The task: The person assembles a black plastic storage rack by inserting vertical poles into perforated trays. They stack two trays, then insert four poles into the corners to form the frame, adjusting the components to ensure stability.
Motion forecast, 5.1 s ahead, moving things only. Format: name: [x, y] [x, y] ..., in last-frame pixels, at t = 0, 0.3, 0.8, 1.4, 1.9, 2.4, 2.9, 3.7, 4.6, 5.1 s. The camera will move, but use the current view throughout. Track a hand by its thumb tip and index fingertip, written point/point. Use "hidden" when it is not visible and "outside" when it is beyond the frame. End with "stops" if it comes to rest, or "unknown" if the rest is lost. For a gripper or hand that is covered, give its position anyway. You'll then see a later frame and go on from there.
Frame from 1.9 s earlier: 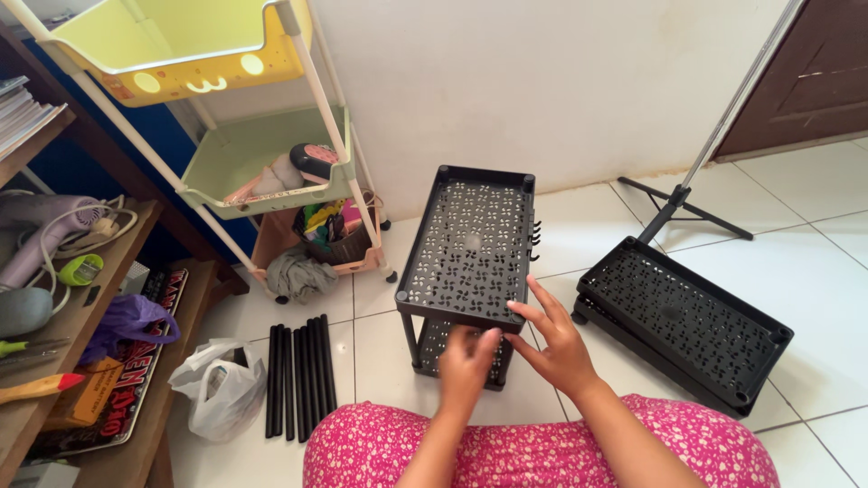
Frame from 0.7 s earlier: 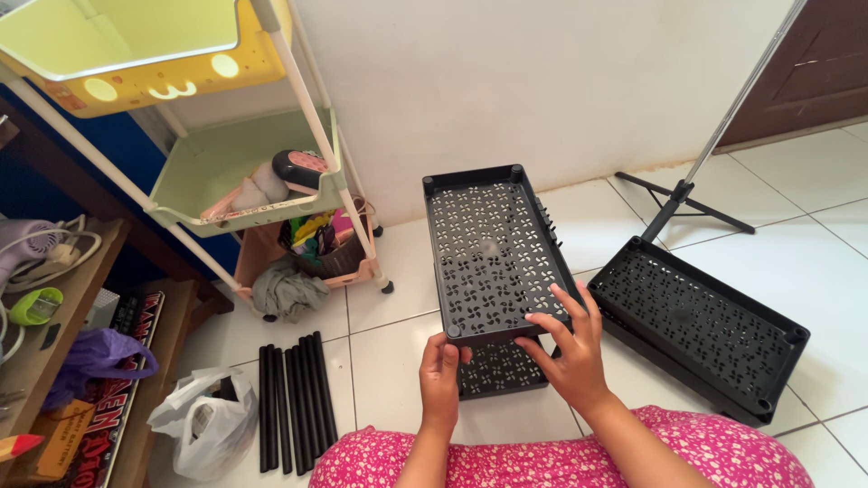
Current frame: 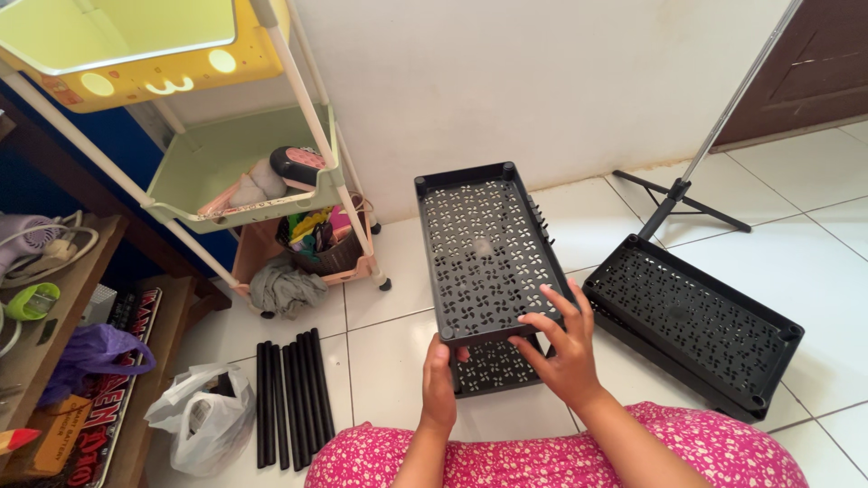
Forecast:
left hand: [439, 345]/[463, 341] [440, 334]/[465, 343] [441, 334]/[465, 344] [444, 315]/[428, 296] [454, 284]/[433, 265] [536, 316]/[513, 312] [484, 297]/[491, 290] [379, 302]/[375, 284] stops
right hand: [514, 339]/[524, 319] [513, 341]/[523, 322] [513, 342]/[522, 324] [517, 337]/[518, 311] [521, 336]/[524, 317] [577, 306]/[575, 290] [543, 321]/[554, 311] [573, 298]/[584, 299] stops

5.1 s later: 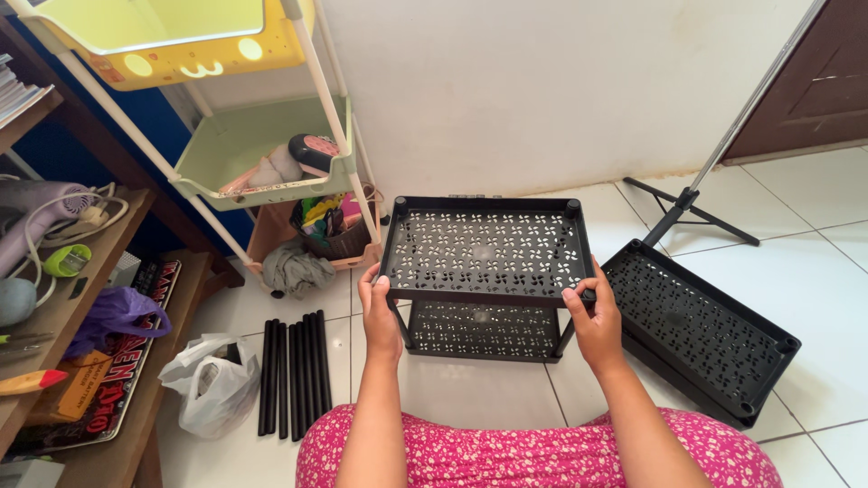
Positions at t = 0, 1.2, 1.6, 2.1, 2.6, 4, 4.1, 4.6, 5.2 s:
left hand: [381, 279]/[381, 264] [384, 278]/[388, 293] [383, 280]/[389, 294] [380, 286]/[388, 295] [381, 283]/[385, 293] [379, 255]/[386, 279] [380, 256]/[386, 279] [380, 256]/[390, 278] [382, 252]/[388, 267]

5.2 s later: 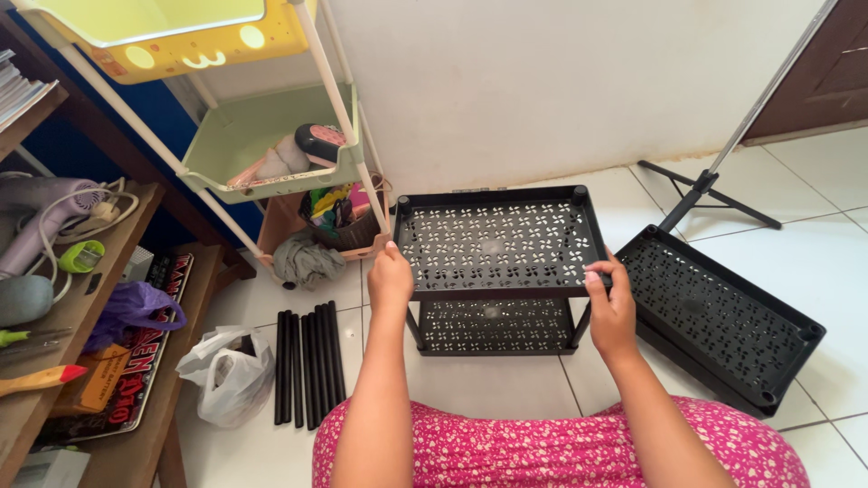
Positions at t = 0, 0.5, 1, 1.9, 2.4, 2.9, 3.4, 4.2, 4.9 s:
left hand: [390, 242]/[396, 257] [391, 247]/[397, 262] [393, 248]/[399, 264] [395, 248]/[401, 266] [395, 249]/[401, 267] [393, 246]/[398, 262] [393, 246]/[403, 258] [396, 304]/[397, 277] [396, 300]/[387, 271]
right hand: [589, 272]/[588, 268] [524, 195]/[527, 180] [507, 196]/[507, 188] [501, 201]/[483, 189] [511, 197]/[483, 192] [563, 221]/[603, 198] [600, 237]/[604, 252] [614, 290]/[603, 263] [623, 277]/[606, 254]

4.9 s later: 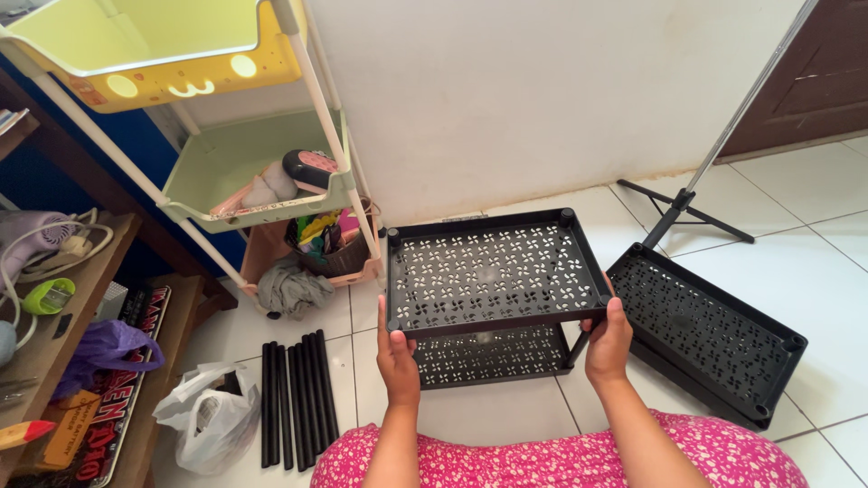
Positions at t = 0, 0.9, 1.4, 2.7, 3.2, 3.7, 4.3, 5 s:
black two-tier plastic rack: [488, 296] [487, 299] [497, 296] [499, 255] [502, 264] [489, 263] [489, 264] [475, 256]
left hand: [392, 331]/[381, 299] [387, 323]/[389, 297] [453, 317]/[419, 303] [478, 267]/[492, 271] [521, 232]/[529, 238] [415, 311]/[387, 306] [420, 328]/[404, 318] [408, 306]/[401, 299]
right hand: [617, 298]/[598, 276] [610, 301]/[588, 303] [605, 328]/[592, 303] [552, 327]/[582, 286] [516, 363]/[537, 341] [568, 311]/[571, 314] [575, 299]/[574, 296] [564, 275]/[572, 262]

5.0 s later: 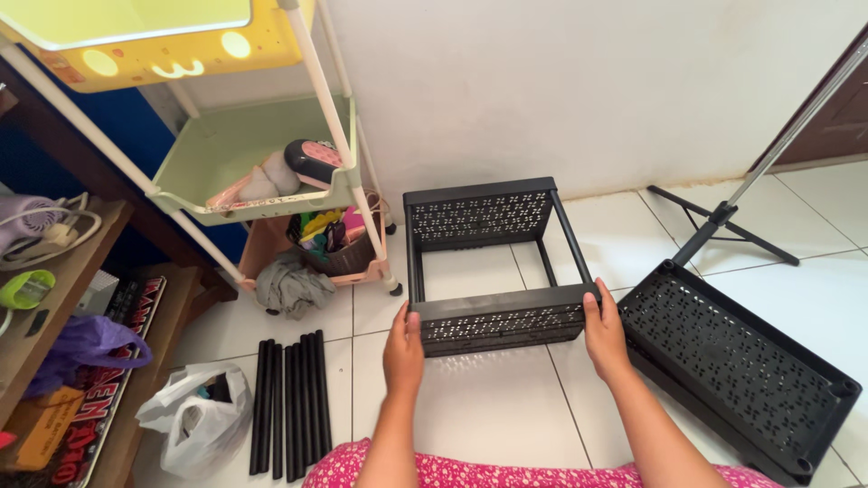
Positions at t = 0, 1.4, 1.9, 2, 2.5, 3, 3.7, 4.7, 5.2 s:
bunch of black poles: [290, 404] [291, 401] [329, 386] [330, 382] [347, 380] [355, 377] stops
left hand: [413, 316]/[407, 305] [337, 415]/[272, 399] [373, 406]/[324, 371] [371, 400]/[324, 365] [386, 394]/[337, 362] [363, 362]/[333, 353] [350, 384]/[323, 356] [391, 366]/[374, 356] [399, 359]/[389, 351]
right hand: [588, 295]/[598, 280] [551, 350]/[590, 305] [551, 351]/[591, 305] [552, 350]/[591, 305] [551, 348]/[590, 303] [550, 348]/[589, 302] [551, 348]/[590, 302] [551, 350]/[559, 301] [555, 352]/[545, 301]

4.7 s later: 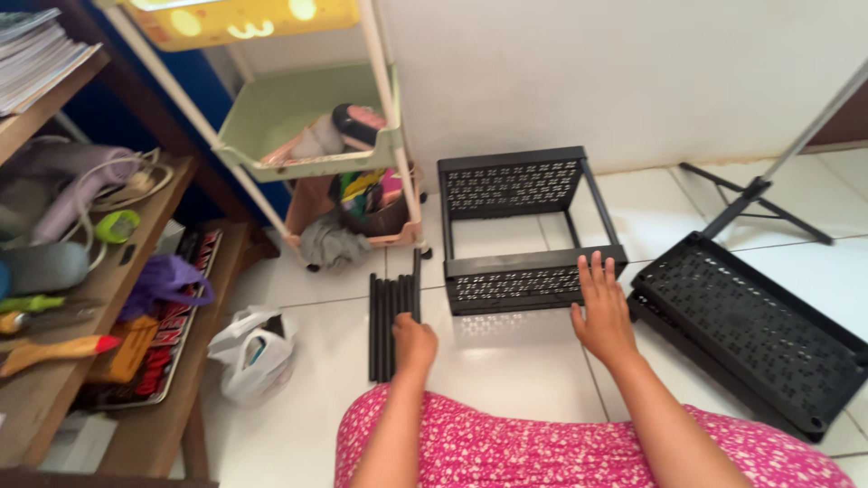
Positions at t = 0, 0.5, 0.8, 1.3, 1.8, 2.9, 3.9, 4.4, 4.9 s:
black two-tier plastic rack: [522, 230] [522, 230] [520, 212] [515, 203] [517, 203] [530, 217] stops
single black pole: [415, 309] [423, 309] [444, 308] [448, 310] [448, 311] [496, 328] [478, 320] stops
left hand: [421, 322]/[405, 313] [430, 312]/[421, 306] [449, 307]/[440, 300] [453, 305]/[444, 299] [452, 302]/[451, 298] [491, 311]/[501, 311] [471, 305]/[484, 300] [468, 308]/[485, 304] [480, 348]/[496, 339]
right hand: [574, 306]/[584, 259] [578, 308]/[571, 259] [571, 288]/[564, 239] [561, 280]/[557, 227] [562, 279]/[558, 227] [588, 297]/[589, 257] [484, 398]/[470, 349] [481, 393]/[480, 363] [492, 392]/[492, 368]

